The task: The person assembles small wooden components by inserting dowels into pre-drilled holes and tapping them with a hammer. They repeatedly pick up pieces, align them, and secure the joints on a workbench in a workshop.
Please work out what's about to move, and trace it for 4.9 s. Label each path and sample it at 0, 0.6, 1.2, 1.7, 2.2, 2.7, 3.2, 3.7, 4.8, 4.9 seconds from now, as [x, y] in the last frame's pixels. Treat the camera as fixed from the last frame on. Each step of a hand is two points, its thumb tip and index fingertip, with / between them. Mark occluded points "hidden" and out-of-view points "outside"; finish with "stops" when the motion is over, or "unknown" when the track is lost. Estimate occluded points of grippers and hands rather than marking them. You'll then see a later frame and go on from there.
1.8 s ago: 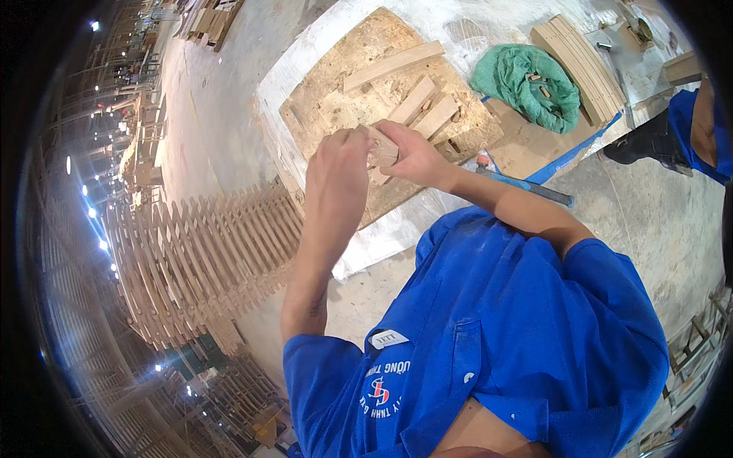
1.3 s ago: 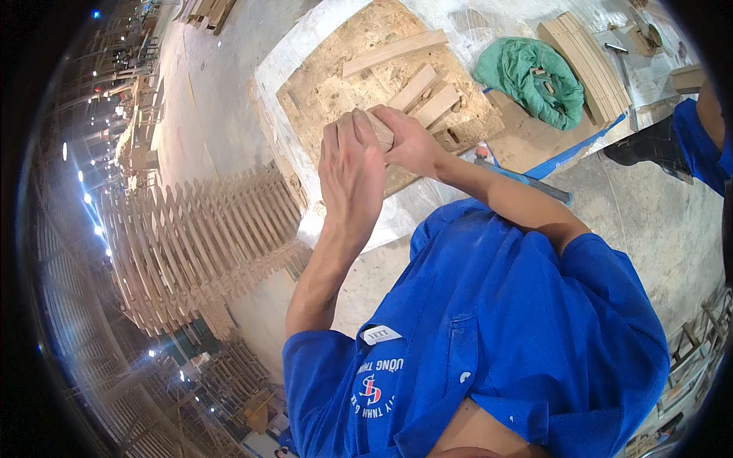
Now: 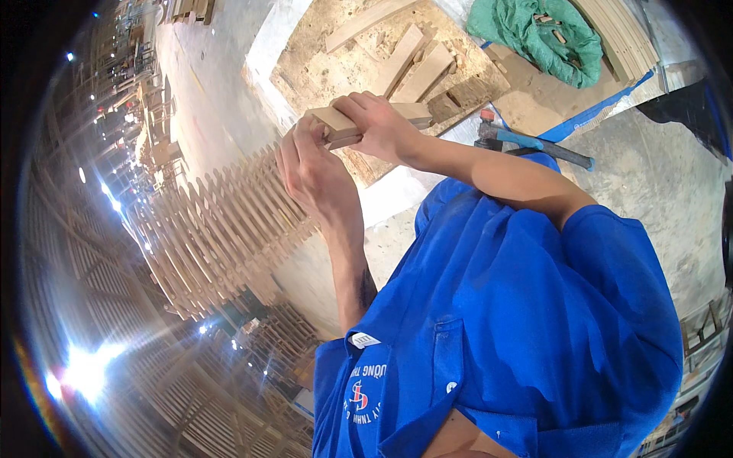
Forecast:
bundle of drilled wooden rails: [366, 121] [370, 123] [354, 122] [371, 121] [368, 110] [372, 117] [361, 119] [363, 114] [362, 108] [365, 106]
mallet with blue handle and orange tip: [527, 142] [527, 142] [527, 142] [527, 142] [501, 135] [527, 135] [524, 125] [457, 109] [449, 52] [482, 84]
left hand: [311, 136]/[312, 119] [315, 133]/[314, 125] [317, 131]/[313, 115] [397, 147]/[341, 94] [395, 114]/[365, 91] [400, 124]/[368, 101] [388, 118]/[356, 101] [388, 115]/[357, 95] [385, 108]/[355, 90] [385, 108]/[356, 91]
right hand: [344, 138]/[331, 108] [342, 147]/[332, 113] [349, 140]/[336, 106] [372, 135]/[367, 103] [500, 133]/[504, 110] [520, 135]/[518, 111] [473, 140]/[475, 110] [419, 158]/[429, 112] [443, 116]/[403, 86] [451, 110]/[418, 84]

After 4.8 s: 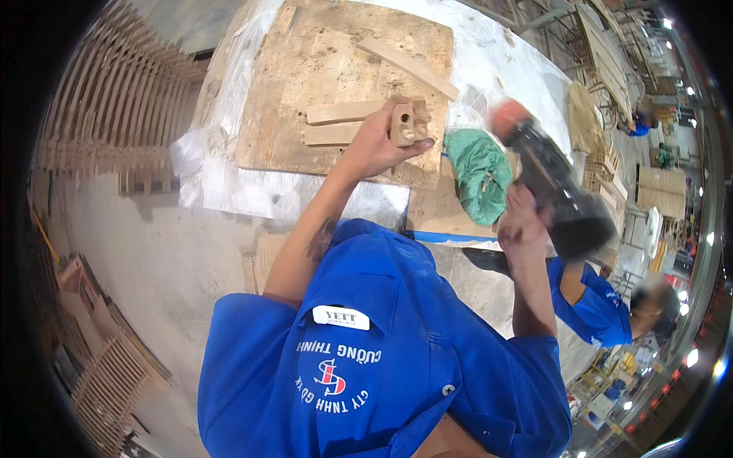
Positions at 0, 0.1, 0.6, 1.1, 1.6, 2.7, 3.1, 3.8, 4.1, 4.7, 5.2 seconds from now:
bundle of drilled wooden rails: [409, 125] [416, 127] [400, 119] [423, 132] [411, 134] [391, 123] [388, 139] [402, 183] [394, 176] [406, 144] [399, 134]
mallet with blue handle and orange tip: [541, 185] [520, 201] [508, 154] [547, 206] [529, 149] [415, 226] [414, 223] [424, 230] stops
left hand: [434, 146]/[416, 109] [436, 147]/[419, 111] [427, 138]/[410, 105] [442, 156]/[430, 119] [434, 155]/[422, 115] [409, 146]/[408, 111] [410, 160]/[406, 122] [396, 96]/[389, 88] [396, 102]/[391, 93] [402, 96]/[405, 85] [395, 128]/[420, 120]
right hand: [488, 195]/[497, 166] [481, 192]/[487, 166] [480, 174]/[483, 156] [492, 194]/[494, 184] [503, 175]/[503, 169] [405, 223]/[406, 208] [393, 217]/[396, 199] [384, 185]/[409, 158] [372, 181]/[399, 149] [381, 152]/[406, 122] [380, 138]/[404, 116]

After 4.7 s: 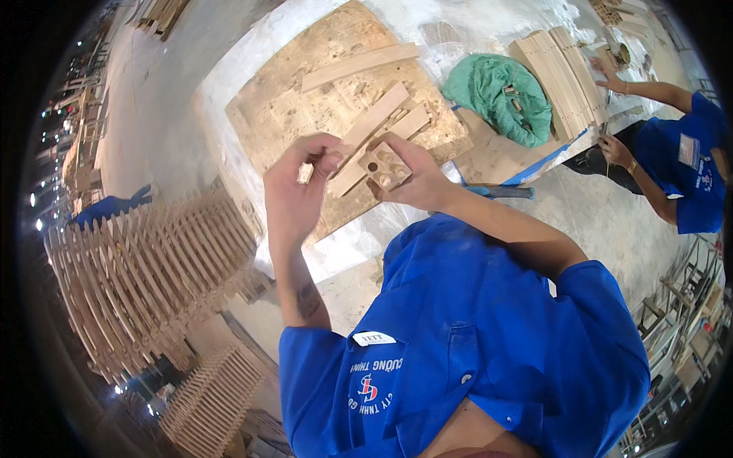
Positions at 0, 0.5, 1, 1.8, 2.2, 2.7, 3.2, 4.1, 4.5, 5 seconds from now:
bundle of drilled wooden rails: [386, 167] [371, 167] [372, 165] [385, 172] [386, 188] [386, 159] [386, 145] [383, 151] [395, 148] [404, 148]
mallet with blue handle and orange tip: [490, 191] [490, 191] [490, 191] [490, 191] [490, 191] [456, 196] [458, 176] [529, 156] [565, 165] [600, 203]
left hand: [333, 151]/[329, 137] [344, 196]/[354, 172] [349, 188]/[359, 173] [378, 209]/[352, 151] [421, 204]/[396, 156] [414, 171]/[383, 136] [415, 159]/[379, 120] [413, 160]/[377, 128] [420, 158]/[387, 128] [432, 160]/[397, 128]
right hand: [373, 192]/[368, 151] [359, 186]/[360, 151] [362, 188]/[362, 148] [371, 196]/[372, 155] [372, 199]/[367, 162] [442, 186]/[438, 162] [467, 188]/[458, 172] [500, 212]/[494, 181] [485, 240]/[486, 195] [500, 232]/[494, 205]

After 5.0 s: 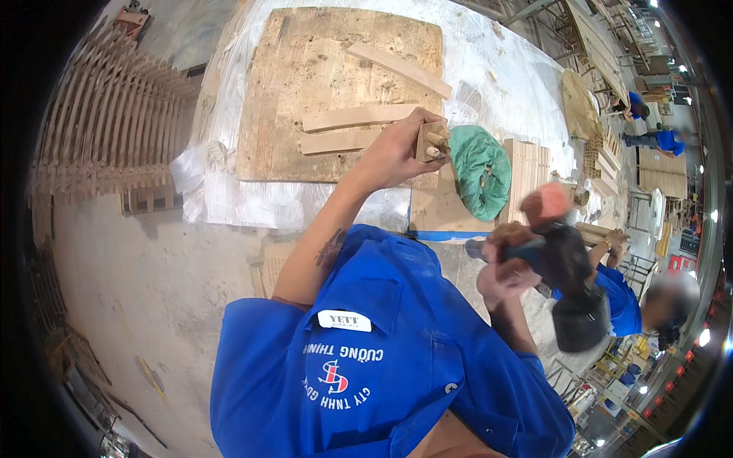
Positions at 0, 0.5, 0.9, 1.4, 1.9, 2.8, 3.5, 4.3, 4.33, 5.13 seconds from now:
bundle of drilled wooden rails: [432, 142] [431, 147] [424, 136] [430, 139] [438, 141] [407, 131] [404, 138] [380, 144] [380, 146] [295, 105]
mallet with blue handle and orange tip: [550, 256] [473, 176] [483, 162] [498, 146] [609, 232] [496, 163] [475, 152] [490, 182] [487, 189] [403, 214]
left hand: [446, 164]/[438, 126] [446, 168]/[448, 129] [439, 158]/[433, 118] [440, 149]/[433, 110] [451, 163]/[446, 125] [423, 140]/[404, 104] [421, 154]/[413, 115] [402, 155]/[391, 109] [397, 148]/[379, 99] [274, 57]/[178, 37]
right hand: [481, 238]/[485, 217] [474, 207]/[476, 204] [485, 201]/[482, 199] [492, 182]/[489, 183] [539, 213]/[518, 218] [488, 187]/[489, 200] [453, 175]/[466, 159] [464, 192]/[462, 191] [462, 199]/[461, 198] [382, 217]/[380, 206]

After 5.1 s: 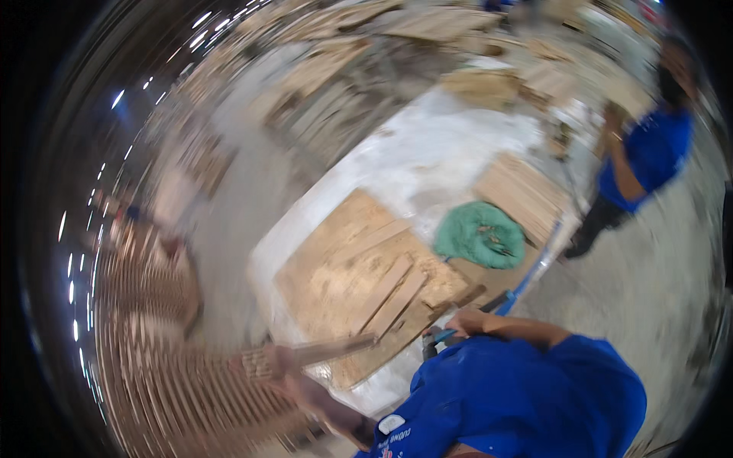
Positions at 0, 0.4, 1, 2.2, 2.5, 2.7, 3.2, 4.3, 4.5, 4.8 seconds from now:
bundle of drilled wooden rails: [307, 355] [320, 356] [312, 349] [332, 365] [369, 337] [358, 332] [311, 317] hidden hidden hidden
mallet with blue handle and orange tip: [464, 323] [453, 338] stops
bundle of drilled wooden rails: [456, 301] [456, 301] [456, 301] [456, 301] [456, 301] [456, 301] [474, 277] [393, 296] [404, 307] [397, 316]
left hand: [277, 349]/[236, 362] [308, 345]/[260, 354] [290, 341]/[250, 343] [315, 347]/[278, 331] [362, 325]/[337, 310] [343, 322]/[318, 313] [262, 329]/[255, 319] [397, 323]/[420, 325] [399, 331]/[392, 326] [412, 323]/[374, 309]
right hand: [455, 337]/[449, 331] [465, 330]/[463, 325] [472, 315]/[473, 312] [471, 309]/[470, 303] [475, 303]/[471, 295] [476, 305]/[475, 295] [469, 284]/[466, 276] [383, 310]/[391, 273] [392, 319]/[398, 292] [399, 321]/[395, 299]

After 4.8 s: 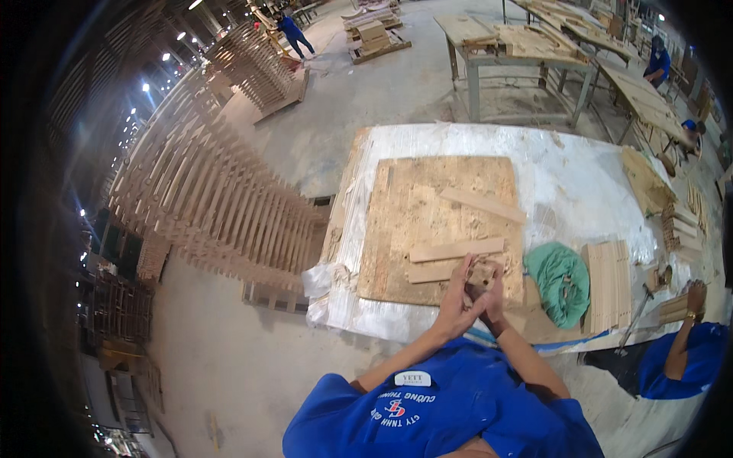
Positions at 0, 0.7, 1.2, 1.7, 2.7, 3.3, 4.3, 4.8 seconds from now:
bundle of drilled wooden rails: [481, 277] [479, 282] [467, 283] [466, 278] [459, 278] [454, 282] [441, 259] [457, 279]
left hand: [484, 293]/[469, 255] [494, 297]/[487, 266] [487, 304]/[482, 253] [468, 286]/[470, 260] [458, 275]/[464, 264] [453, 272]/[452, 261] [443, 261]/[439, 248] [455, 280]/[450, 268]
right hand: [468, 281]/[480, 262] [458, 287]/[475, 266] [454, 290]/[464, 263] [449, 290]/[462, 262] [445, 291]/[459, 255] [445, 293]/[457, 258] [434, 283]/[442, 248] [446, 296]/[450, 266]

